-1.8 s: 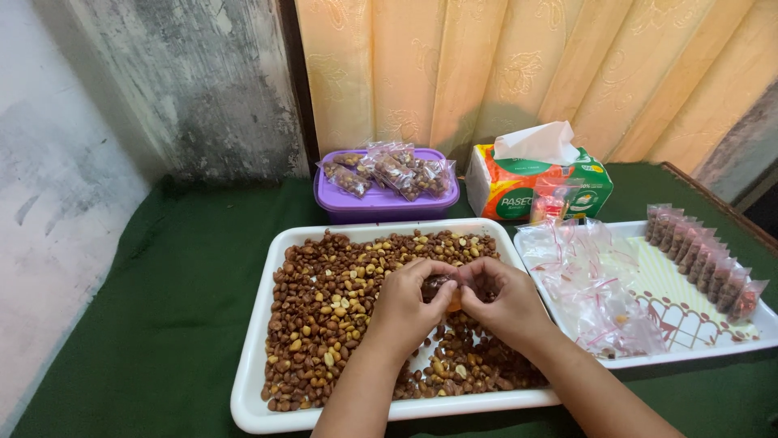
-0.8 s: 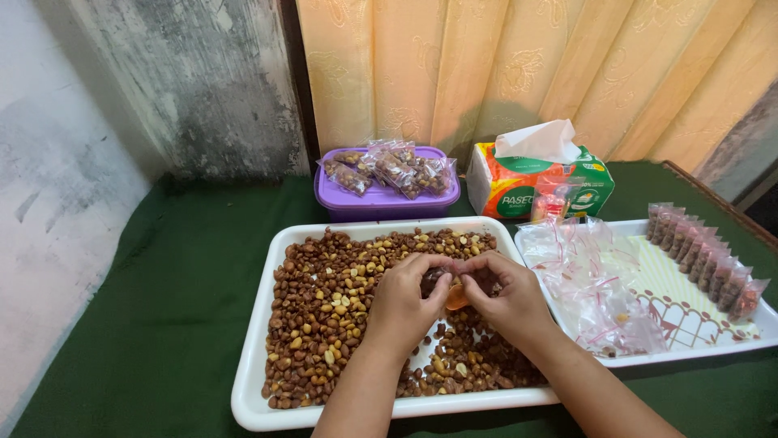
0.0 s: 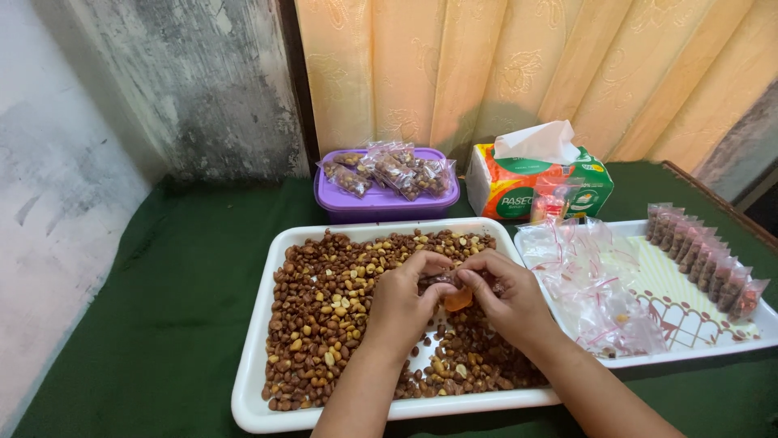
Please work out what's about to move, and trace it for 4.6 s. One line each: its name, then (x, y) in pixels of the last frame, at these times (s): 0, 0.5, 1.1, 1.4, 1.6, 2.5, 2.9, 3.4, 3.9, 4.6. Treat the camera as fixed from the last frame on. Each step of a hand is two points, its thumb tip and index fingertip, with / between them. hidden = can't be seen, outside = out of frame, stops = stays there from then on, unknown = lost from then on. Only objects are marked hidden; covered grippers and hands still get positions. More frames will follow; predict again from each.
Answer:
left hand: (453, 286)/(451, 261) (460, 293)/(458, 261) (456, 285)/(454, 263) (455, 290)/(455, 249) (451, 293)/(453, 247) (460, 302)/(454, 249) (452, 297)/(454, 253) (459, 286)/(459, 267) (453, 281)/(455, 275) (452, 279)/(456, 264)

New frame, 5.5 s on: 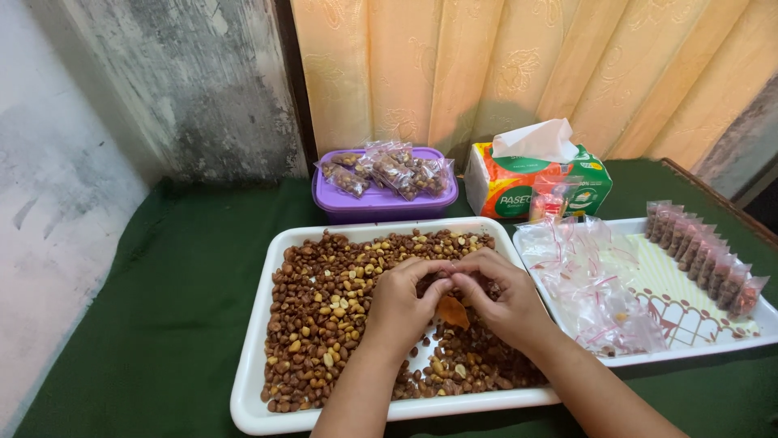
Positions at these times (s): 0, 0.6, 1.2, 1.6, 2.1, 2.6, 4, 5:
left hand: (451, 281)/(454, 266) (446, 289)/(449, 275) (444, 279)/(445, 265) (445, 276)/(447, 265) (446, 278)/(450, 266) (444, 277)/(449, 266) (451, 278)/(451, 272) (449, 281)/(445, 248)
right hand: (458, 269)/(445, 269) (456, 278)/(456, 281) (480, 257)/(469, 246) (454, 272)/(452, 265) (454, 273)/(450, 268) (453, 276)/(448, 274) (457, 276)/(457, 276) (453, 282)/(452, 280)

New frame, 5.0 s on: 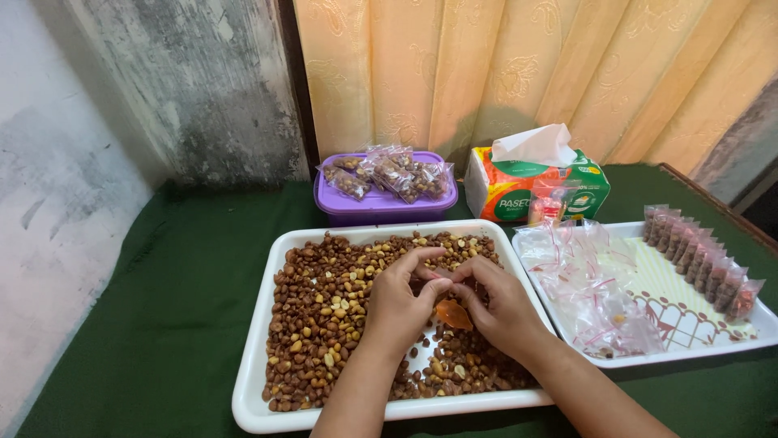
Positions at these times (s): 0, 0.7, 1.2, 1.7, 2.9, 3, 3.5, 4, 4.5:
left hand: (450, 283)/(446, 251) (452, 281)/(451, 261) stops

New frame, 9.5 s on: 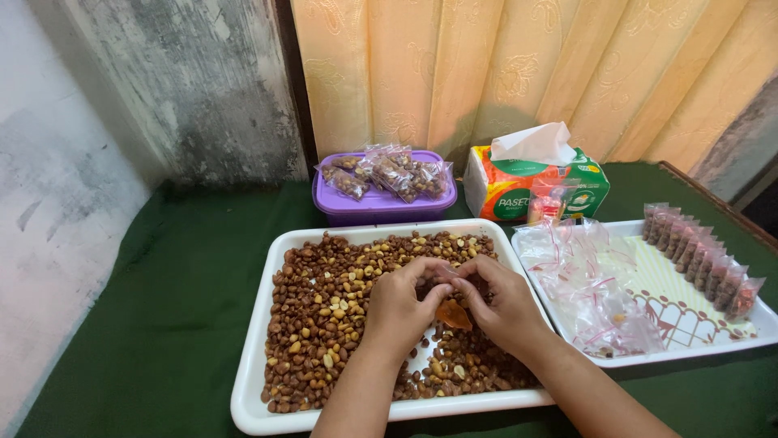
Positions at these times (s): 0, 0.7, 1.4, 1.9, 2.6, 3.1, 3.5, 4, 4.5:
left hand: (447, 288)/(450, 269) (449, 289)/(450, 271) (453, 290)/(453, 272) (460, 291)/(451, 266) (451, 289)/(441, 279) (452, 284)/(447, 271) (444, 282)/(444, 254) (452, 294)/(448, 257) (453, 291)/(447, 266)

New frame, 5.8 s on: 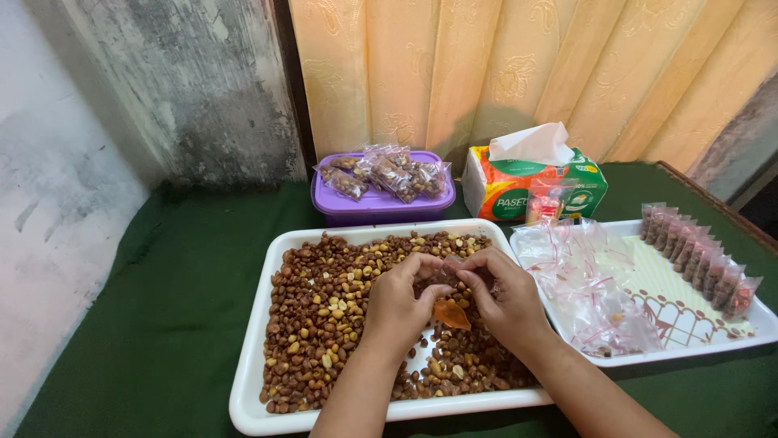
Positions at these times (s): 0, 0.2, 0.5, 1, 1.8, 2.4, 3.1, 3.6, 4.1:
left hand: (450, 290)/(443, 268) (452, 290)/(444, 269) (452, 289)/(446, 269) (451, 289)/(444, 269) (452, 271)/(453, 266) (445, 273)/(445, 276) (453, 287)/(450, 273) (443, 293)/(450, 278) (444, 287)/(451, 273)
right hand: (460, 269)/(459, 271) (461, 270)/(460, 269) (458, 269)/(459, 269) (457, 270)/(458, 269) (459, 273)/(458, 274) (448, 279)/(447, 276) (454, 274)/(449, 272) (447, 281)/(440, 274) (451, 277)/(451, 271)

